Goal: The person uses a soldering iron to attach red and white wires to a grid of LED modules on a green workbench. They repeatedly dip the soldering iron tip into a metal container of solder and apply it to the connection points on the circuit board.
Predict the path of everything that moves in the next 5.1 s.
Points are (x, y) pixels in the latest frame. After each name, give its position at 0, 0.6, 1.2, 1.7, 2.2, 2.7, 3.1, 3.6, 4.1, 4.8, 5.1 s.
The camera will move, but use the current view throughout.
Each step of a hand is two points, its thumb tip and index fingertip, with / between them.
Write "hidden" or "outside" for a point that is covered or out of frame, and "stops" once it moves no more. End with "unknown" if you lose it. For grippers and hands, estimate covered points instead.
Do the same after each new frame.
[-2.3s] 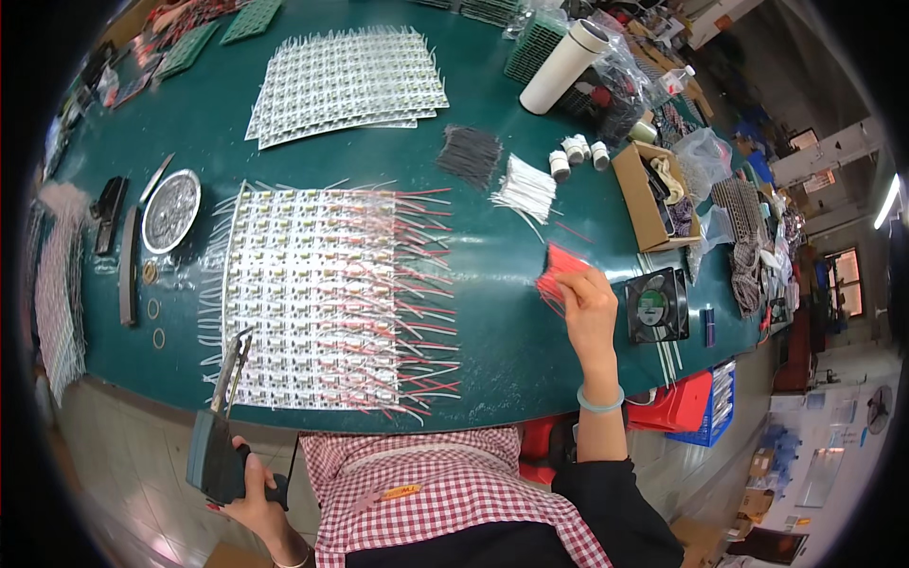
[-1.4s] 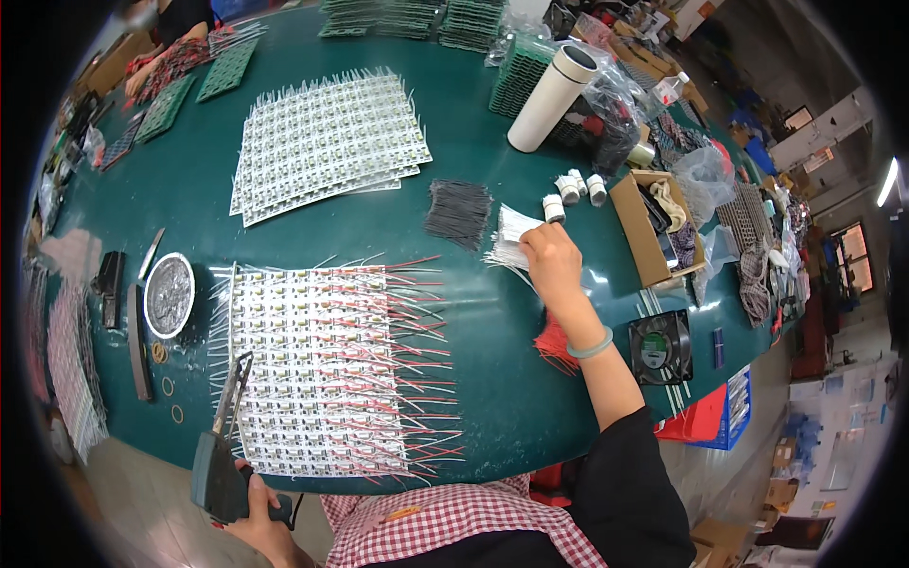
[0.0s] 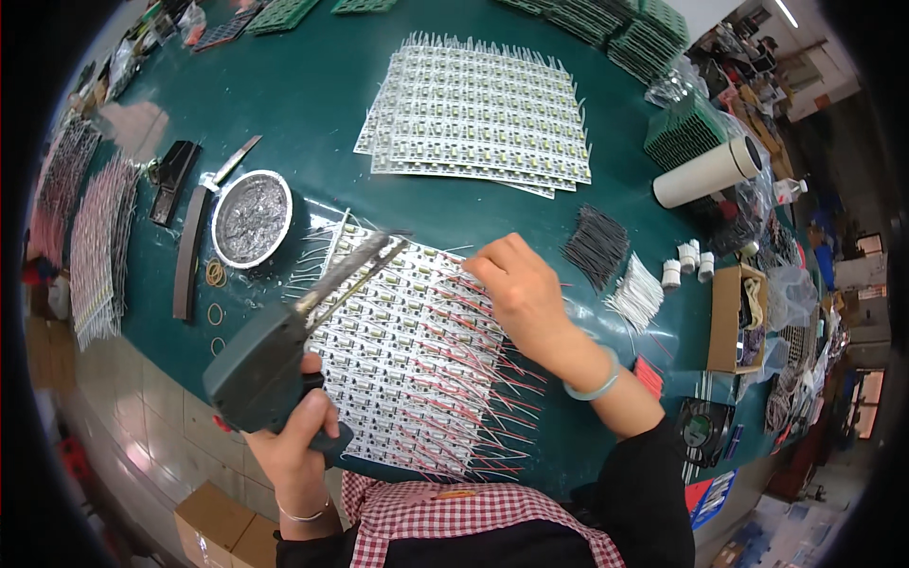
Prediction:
dark green soldering gun: (273, 358) (359, 338) (373, 334) (357, 339) (357, 347) (365, 346) (366, 354) (371, 357) (364, 359) (358, 373) (362, 378)
small bunch of red and white wires: (466, 264) (446, 262) (445, 264) (446, 264) (448, 266) (445, 270) (442, 278) (441, 277) (441, 278) (438, 295) (438, 294)
left hand: (313, 394)/(277, 341) (382, 366)/(366, 350) (387, 355)/(375, 342) (379, 360)/(366, 349) (379, 368)/(366, 357) (381, 367)/(368, 351) (381, 375)/(371, 359) (382, 376)/(373, 366) (381, 379)/(369, 365) (376, 392)/(363, 376) (376, 398)/(367, 384)
right hand: (485, 281)/(474, 272) (466, 283)/(451, 262) (466, 282)/(452, 263) (468, 282)/(452, 262) (465, 287)/(454, 266) (463, 293)/(450, 269) (463, 301)/(449, 276) (461, 299)/(447, 277) (459, 299)/(448, 279) (458, 318)/(444, 293) (458, 317)/(444, 293)

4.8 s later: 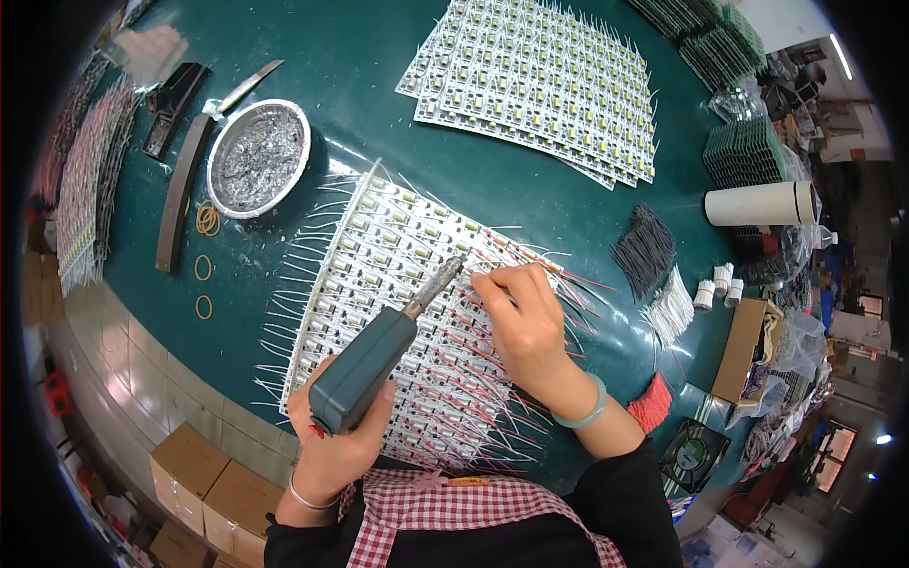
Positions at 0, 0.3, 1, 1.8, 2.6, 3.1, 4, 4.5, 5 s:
dark green soldering gun: (369, 361) (373, 366) (359, 372) (363, 385) (354, 391) (368, 385) (216, 383) (343, 404) (360, 404)
small bunch of red and white wires: (473, 277) (472, 274) (472, 274) (463, 295) (464, 296) (463, 295) (472, 298) (456, 315) (454, 314)
left hand: (388, 385)/(375, 365) (386, 390)/(378, 373) (380, 393)/(368, 374) (377, 406)/(367, 389) (370, 410)/(362, 393) (380, 406)/(369, 393) (259, 388)/(227, 359) (363, 426)/(350, 410) (373, 424)/(365, 412)
right hand: (490, 306)/(482, 277) (491, 304)/(481, 276) (488, 306)/(480, 277) (484, 325)/(471, 295) (482, 324)/(470, 296) (483, 321)/(472, 296) (489, 329)/(478, 301) (478, 344)/(464, 316) (476, 343)/(463, 316)

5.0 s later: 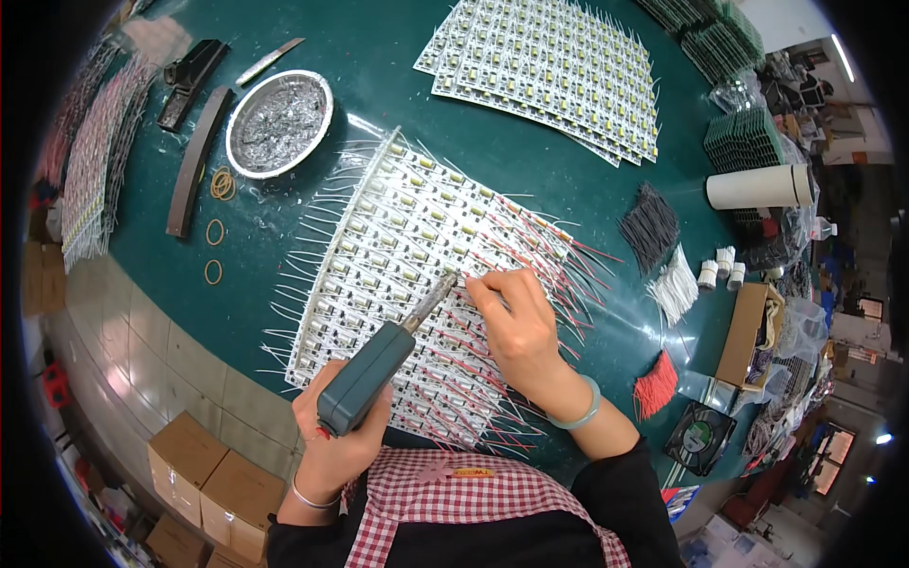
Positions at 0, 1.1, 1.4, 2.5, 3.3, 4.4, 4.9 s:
dark green soldering gun: (371, 369) (350, 384) (359, 387) (353, 393) (340, 396) (358, 400) (353, 402)
small bunch of red and white wires: (467, 280) (462, 298) (459, 297) (461, 299) (461, 323) (452, 316) (452, 315)
left hand: (383, 391)/(375, 377) (371, 404)/(360, 383) (372, 406)/(365, 392) (372, 411)/(364, 395) (361, 417)/(346, 395) (370, 420)/(363, 409) (368, 419)/(361, 409)
right hand: (488, 310)/(476, 280) (481, 330)/(472, 301) (477, 328)/(466, 300) (478, 325)/(467, 299) (480, 351)/(467, 326) (473, 341)/(459, 319) (471, 340)/(458, 320)

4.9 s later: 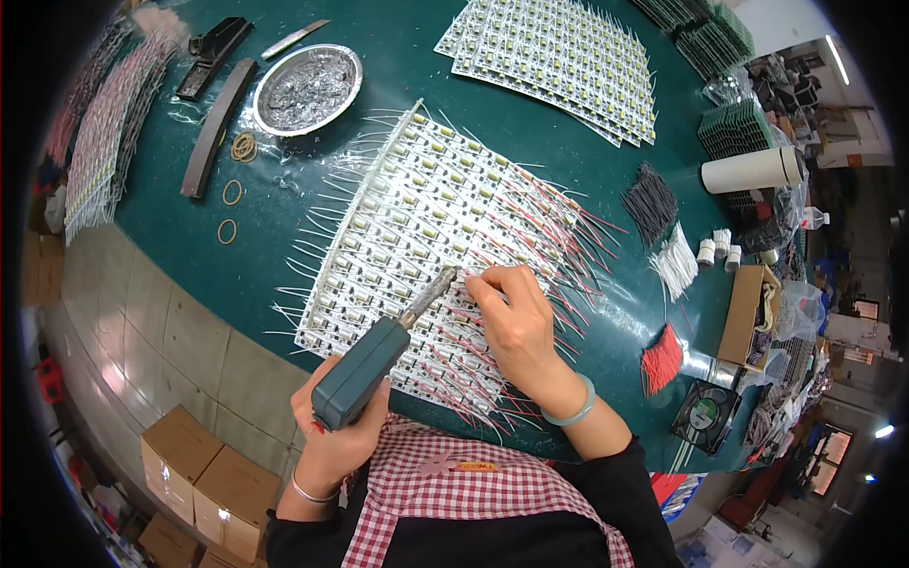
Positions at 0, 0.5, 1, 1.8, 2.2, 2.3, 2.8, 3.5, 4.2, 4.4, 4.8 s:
dark green soldering gun: (366, 365) (364, 365) (361, 362) (341, 359) (349, 361) (353, 362) (372, 363) (353, 366) (346, 373) (351, 379) (362, 379)
small bunch of red and white wires: (467, 278) (466, 280) (470, 269) (480, 280) (468, 279) (468, 279) (470, 280) (469, 279) (466, 298) stops
left hand: (381, 383)/(375, 372) (378, 384)/(370, 366) (378, 382)/(368, 364) (367, 380)/(355, 366) (372, 385)/(360, 372) (374, 385)/(362, 371) (386, 383)/(376, 370) (377, 388)/(366, 374) (374, 395)/(358, 379) (372, 398)/(358, 384) (376, 399)/(367, 387)
right hand: (485, 305)/(474, 282) (486, 304)/(474, 283) (486, 297)/(477, 277) (500, 303)/(489, 290) (485, 295)/(476, 282) (485, 296)/(476, 282) (484, 300)/(476, 282) (487, 302)/(475, 281) (486, 326)/(478, 302) (480, 319)/(466, 298) (477, 322)/(467, 297)

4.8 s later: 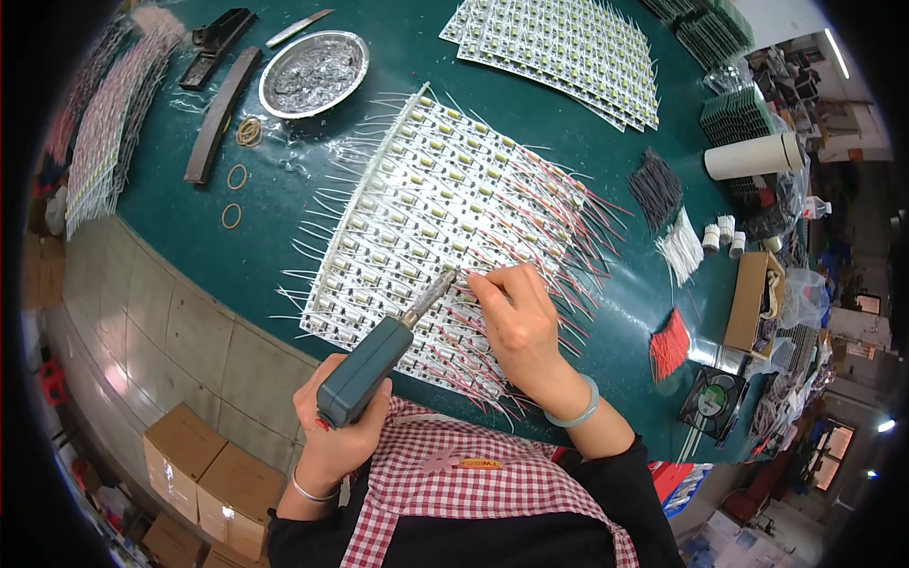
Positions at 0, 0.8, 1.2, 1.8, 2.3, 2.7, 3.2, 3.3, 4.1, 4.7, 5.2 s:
dark green soldering gun: (369, 364) (349, 372) (354, 380) (365, 384) (348, 387) (358, 384) (347, 385) (340, 383) (346, 396) (357, 397) (345, 402)
small bunch of red and white wires: (469, 277) (477, 277) (462, 292) (461, 293) (460, 292) (460, 291) (461, 290) (461, 291) (451, 311) stops
left hand: (384, 384)/(374, 371) (373, 391)/(361, 371) (373, 396)/(362, 380) (374, 400)/(367, 391) (369, 405)/(360, 387) (373, 401)/(367, 389) (372, 401)/(360, 385) (369, 404)/(355, 384) (367, 413)/(355, 398) stops
right hand: (486, 304)/(476, 278) (493, 305)/(485, 281) (481, 319)/(472, 294) (480, 318)/(471, 293) (479, 317)/(470, 295) (478, 315)/(468, 293) (480, 316)/(470, 294) (481, 316)/(470, 295) (471, 328)/(460, 315) stops

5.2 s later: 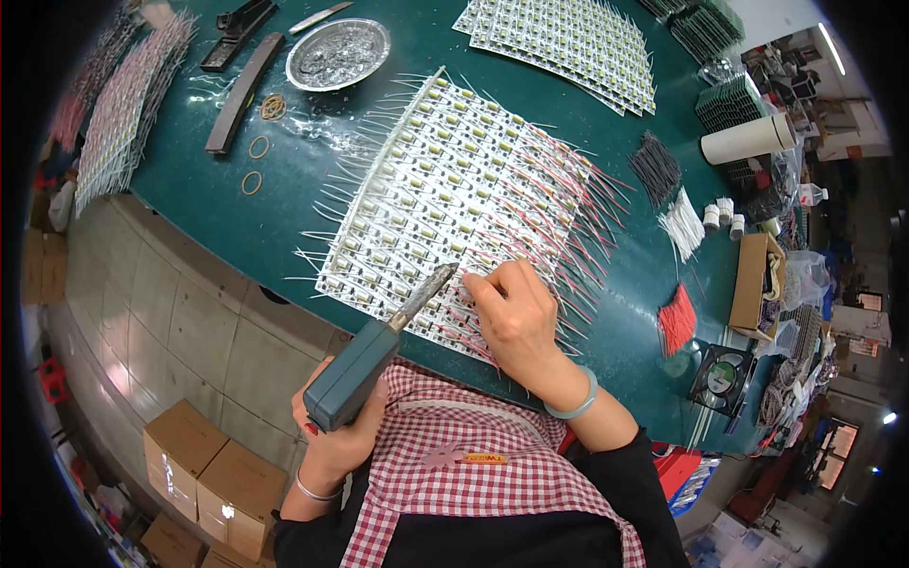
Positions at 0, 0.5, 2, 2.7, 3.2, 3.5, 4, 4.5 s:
dark green soldering gun: (358, 368) (352, 378) (345, 391) (358, 399) (342, 403) (329, 397) (312, 380) (323, 389)
small bunch of red and white wires: (463, 277) (459, 292) (463, 297) (450, 308) (447, 310) hidden hidden hidden
left hand: (379, 385)/(369, 367) (375, 394)/(362, 377) (368, 406)/(357, 390) (370, 412)/(362, 400) (367, 418)/(353, 403) (355, 415)/(341, 403) (341, 396)/(328, 376) (353, 404)/(338, 385)
right hand: (481, 297)/(472, 279) (476, 310)/(467, 295) (477, 309)/(470, 301) (459, 320)/(461, 315) (457, 322)/(461, 323) (464, 326)/(470, 327) (666, 239)/(671, 240) (672, 233)/(674, 234)

